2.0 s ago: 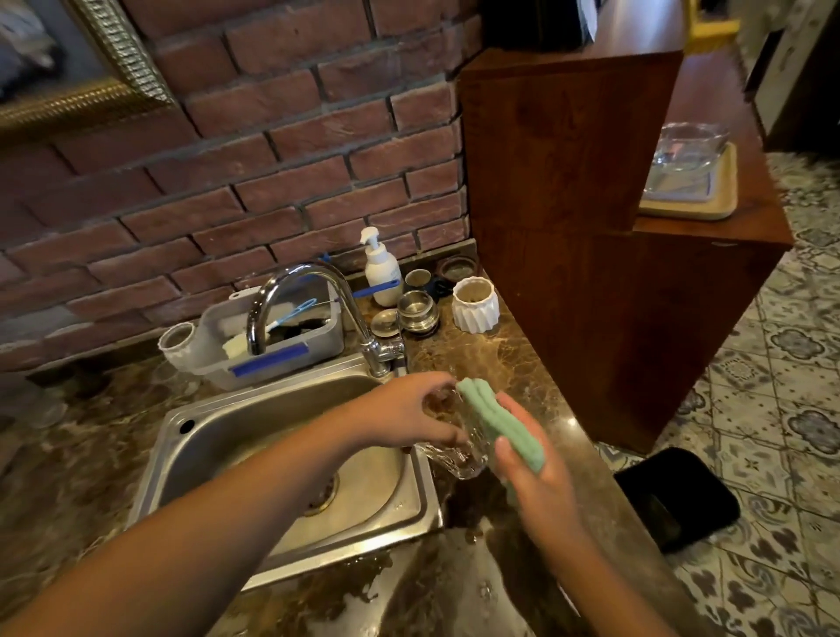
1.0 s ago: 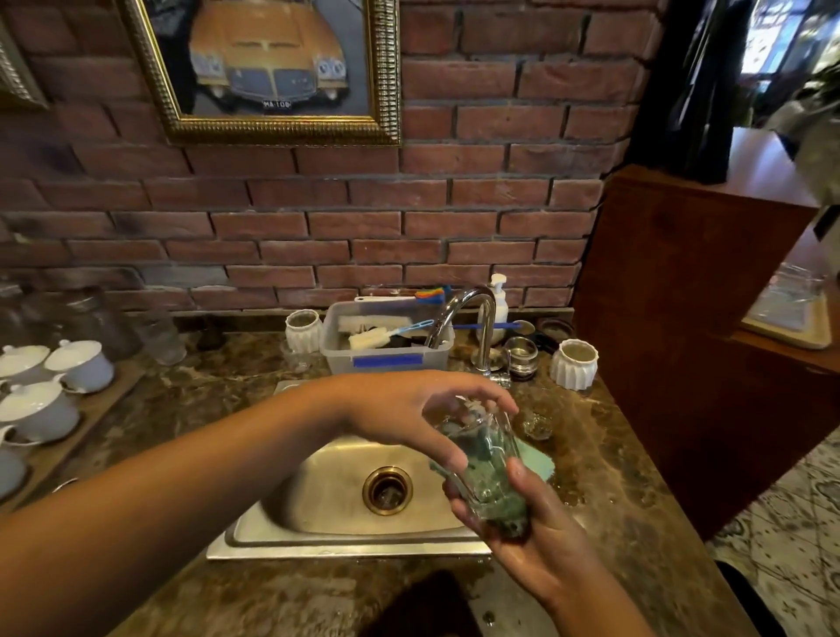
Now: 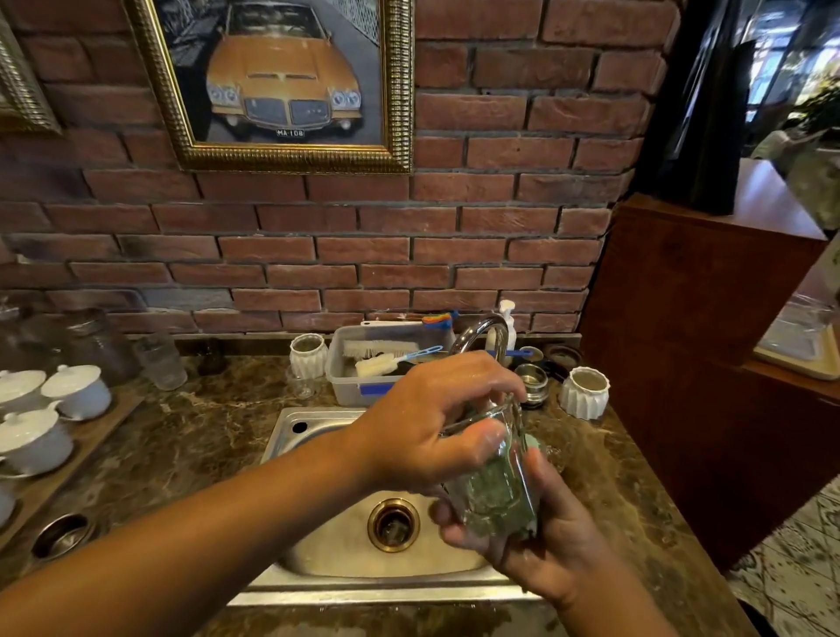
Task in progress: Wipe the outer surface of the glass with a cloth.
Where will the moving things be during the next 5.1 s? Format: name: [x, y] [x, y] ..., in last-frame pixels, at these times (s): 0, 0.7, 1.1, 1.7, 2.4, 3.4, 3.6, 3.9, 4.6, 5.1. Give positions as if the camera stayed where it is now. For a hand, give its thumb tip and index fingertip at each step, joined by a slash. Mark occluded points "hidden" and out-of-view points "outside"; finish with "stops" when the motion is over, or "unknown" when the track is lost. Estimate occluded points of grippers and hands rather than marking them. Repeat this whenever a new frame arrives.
clear faceted drinking glass: [490, 470] [481, 409] [469, 444] [470, 399] [467, 414] [457, 415] [454, 381] [453, 381] [458, 362] [396, 406]
green cloth: [509, 479] [514, 407] [500, 449] [499, 389] [510, 400] [498, 407] [492, 366] [493, 368] [524, 361] [460, 402]
left hand: [497, 409]/[517, 394] [494, 367]/[485, 377] [472, 389]/[492, 373] [486, 352]/[487, 354] [470, 357]/[494, 348] [457, 357]/[478, 347] [468, 342]/[471, 333] [463, 347]/[472, 339] [433, 344]/[437, 348] [390, 391]/[407, 393]
right hand: [511, 455]/[443, 445] [443, 446]/[497, 359] [488, 467]/[436, 430] [428, 438]/[485, 344] [453, 440]/[451, 373] [451, 436]/[432, 386] [426, 424]/[459, 342] [429, 441]/[444, 360] [427, 398]/[473, 350] [432, 402]/[418, 392]

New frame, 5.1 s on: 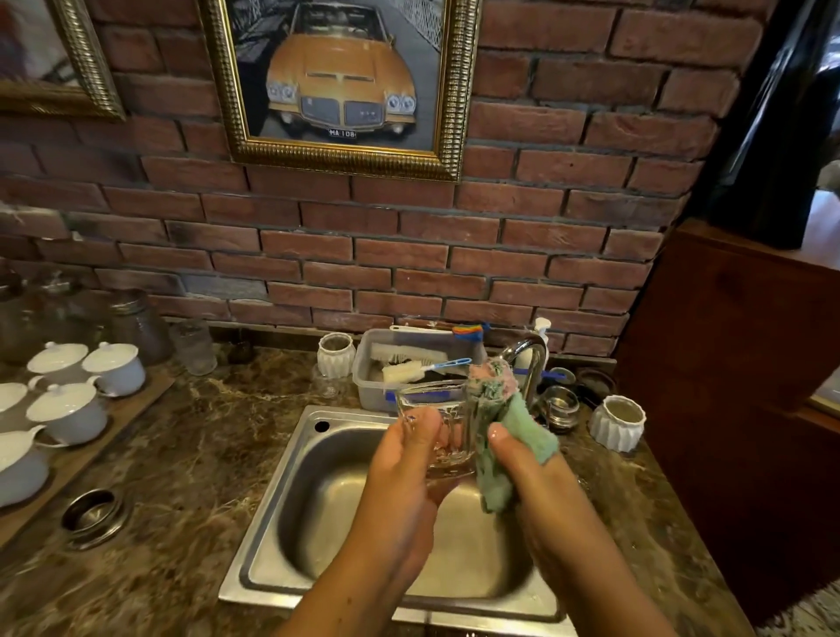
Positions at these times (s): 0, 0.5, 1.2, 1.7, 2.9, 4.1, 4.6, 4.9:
clear faceted drinking glass: [437, 427] [445, 480] [430, 495] [434, 474] [453, 477] [428, 470] [419, 524] [383, 526]
green cloth: [507, 431] [529, 490] [460, 471] [457, 478] [476, 492] [441, 489] [429, 510] [399, 504]
left hand: [434, 412]/[447, 413] [454, 466]/[439, 451] [428, 450]/[437, 462] [429, 433]/[438, 435] [431, 445]/[448, 446] [404, 410]/[433, 427] [428, 467]/[448, 479] [369, 466]/[440, 512]
right hand: [477, 428]/[462, 415] [535, 461]/[523, 466] [449, 497]/[432, 485] [439, 496]/[425, 487] [431, 538]/[420, 478] [411, 508]/[399, 476] [417, 519]/[410, 512] [396, 487]/[392, 500]

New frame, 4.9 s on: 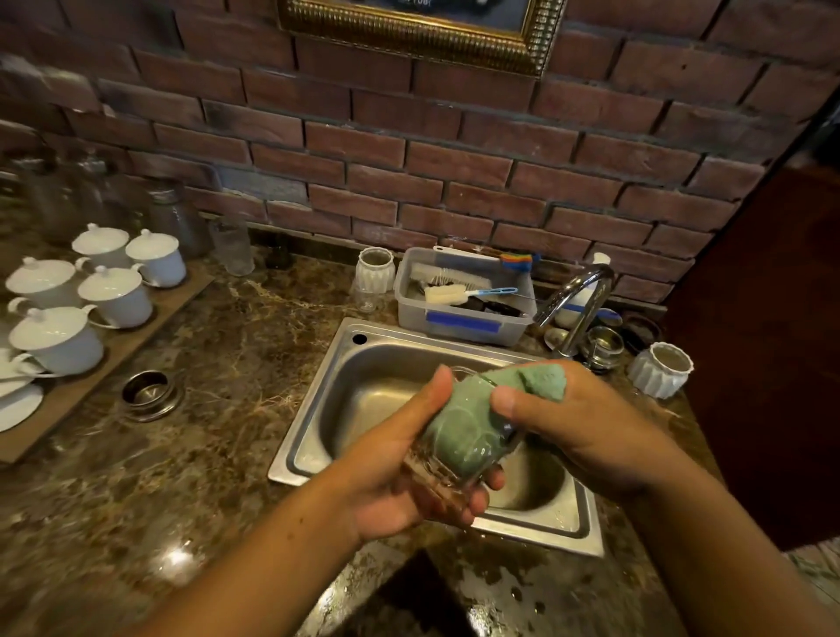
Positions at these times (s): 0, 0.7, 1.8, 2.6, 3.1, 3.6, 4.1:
clear faceted drinking glass: [459, 433] [380, 453] [214, 472] [196, 492] [196, 492] [196, 492] hidden
green cloth: [486, 414] [420, 435] [250, 481] [257, 504] [411, 535] [638, 540] [685, 507]
left hand: [462, 371]/[522, 427] [406, 496]/[374, 405] [218, 506]/[212, 434] [186, 506]/[145, 422] [401, 517]/[390, 522] [637, 503]/[604, 500] [675, 464]/[651, 456]
right hand: [488, 397]/[474, 410] [422, 422]/[402, 427] [252, 487]/[250, 478] [258, 509]/[257, 491] [424, 522]/[398, 510] [666, 532]/[606, 507] [702, 505]/[669, 485]

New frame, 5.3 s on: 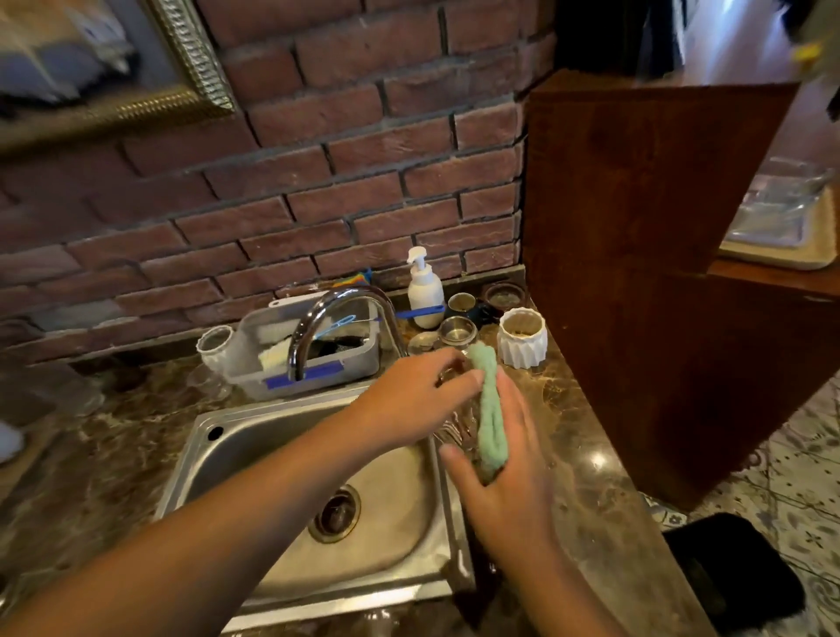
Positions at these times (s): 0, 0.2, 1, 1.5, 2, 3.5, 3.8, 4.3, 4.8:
clear faceted drinking glass: [459, 414] [435, 412] [282, 425] [258, 474] [266, 449] [206, 510] [211, 482] [215, 466] [203, 475]
green cloth: [488, 407] [448, 403] [217, 467] [156, 494] [196, 468] [88, 576] [116, 533] [118, 501] [253, 541]
left hand: [481, 370]/[479, 359] [446, 364]/[450, 362] [138, 404]/[227, 373] [112, 457]/[184, 427] [61, 448]/[181, 388] outside/[84, 450] outside/[31, 383] [69, 525]/[121, 461] [39, 551]/[88, 467]
right hand: [446, 438]/[493, 366] [396, 468]/[454, 353] [136, 528]/[181, 408] [62, 584]/[119, 454] [86, 559]/[181, 418] outside/[81, 506] outside/[131, 457] [53, 577]/[92, 451] [249, 501]/[228, 505]

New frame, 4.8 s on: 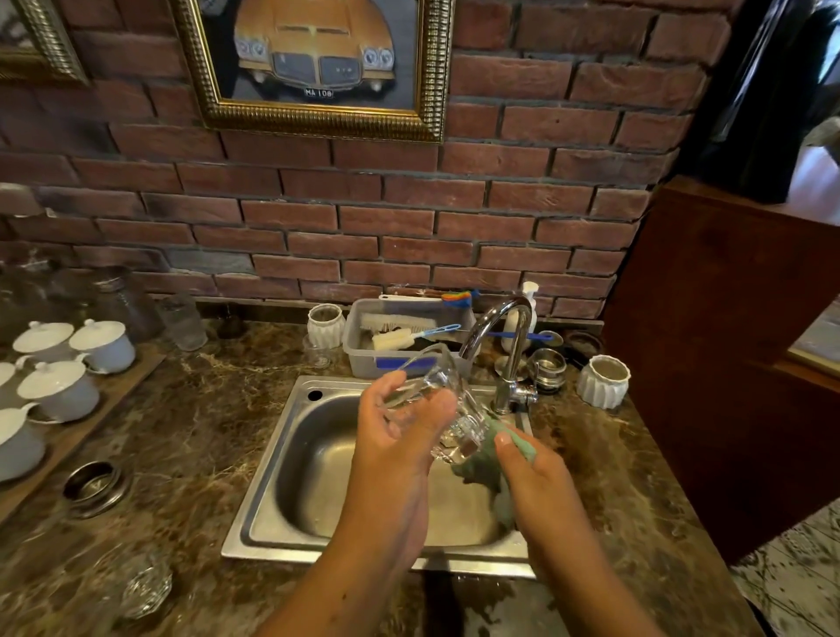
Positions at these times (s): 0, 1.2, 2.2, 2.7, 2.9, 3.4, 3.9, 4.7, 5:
clear faceted drinking glass: [440, 405] [416, 492] [408, 405] [425, 360] [437, 383] [446, 369] [463, 394] [477, 417] [456, 424]
green cloth: [496, 460] [448, 458] [441, 402] [448, 362] [462, 378] [479, 371] [477, 423] [503, 425] [478, 442]
left hand: [459, 404]/[413, 368] [436, 475]/[435, 437] [391, 374]/[405, 373] [389, 306]/[421, 323] [403, 337]/[429, 341] [410, 316]/[444, 328] [442, 338]/[472, 351] [436, 372]/[470, 376] [431, 372]/[455, 386]
right hand: [496, 429]/[472, 429] [434, 497]/[410, 452] [410, 408]/[394, 388] [408, 370]/[405, 363] [434, 371]/[418, 365] [439, 365]/[430, 362] [435, 446]/[440, 419] [474, 441]/[452, 415] [445, 470]/[439, 430]

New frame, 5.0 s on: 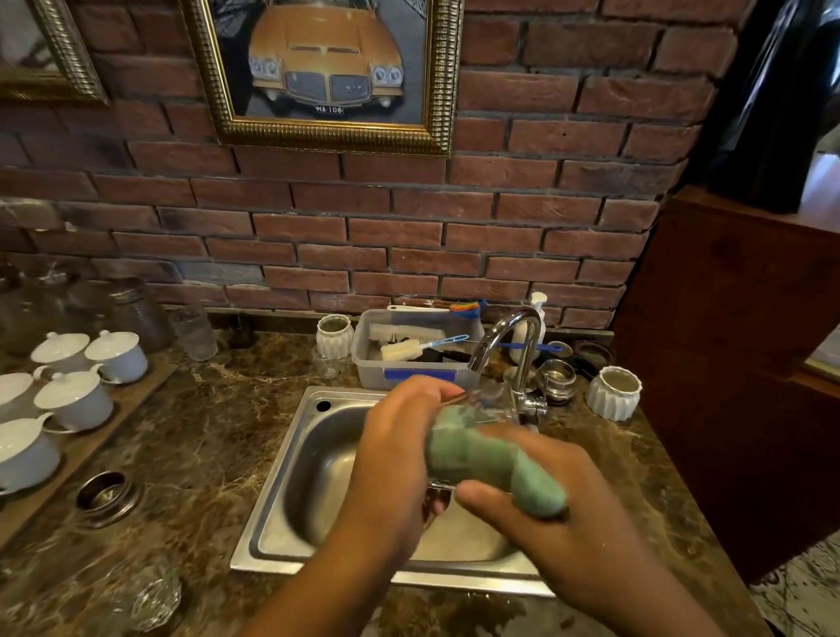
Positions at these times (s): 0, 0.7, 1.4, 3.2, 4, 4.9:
clear faceted drinking glass: [466, 440] [458, 446] [462, 452] [489, 498] [335, 588] [234, 590]
green cloth: [488, 460] [469, 475] [466, 490] [499, 542] [380, 617] [279, 597]
left hand: [441, 387]/[465, 401] [440, 393]/[466, 412] [444, 401]/[469, 422] [545, 572]/[471, 423] outside/[333, 546] [248, 631]/[238, 554]
right hand: [456, 488]/[449, 447] [435, 508]/[439, 468] [441, 512]/[444, 483] [491, 532]/[465, 519] [360, 593]/[348, 587] [268, 590]/[269, 587]

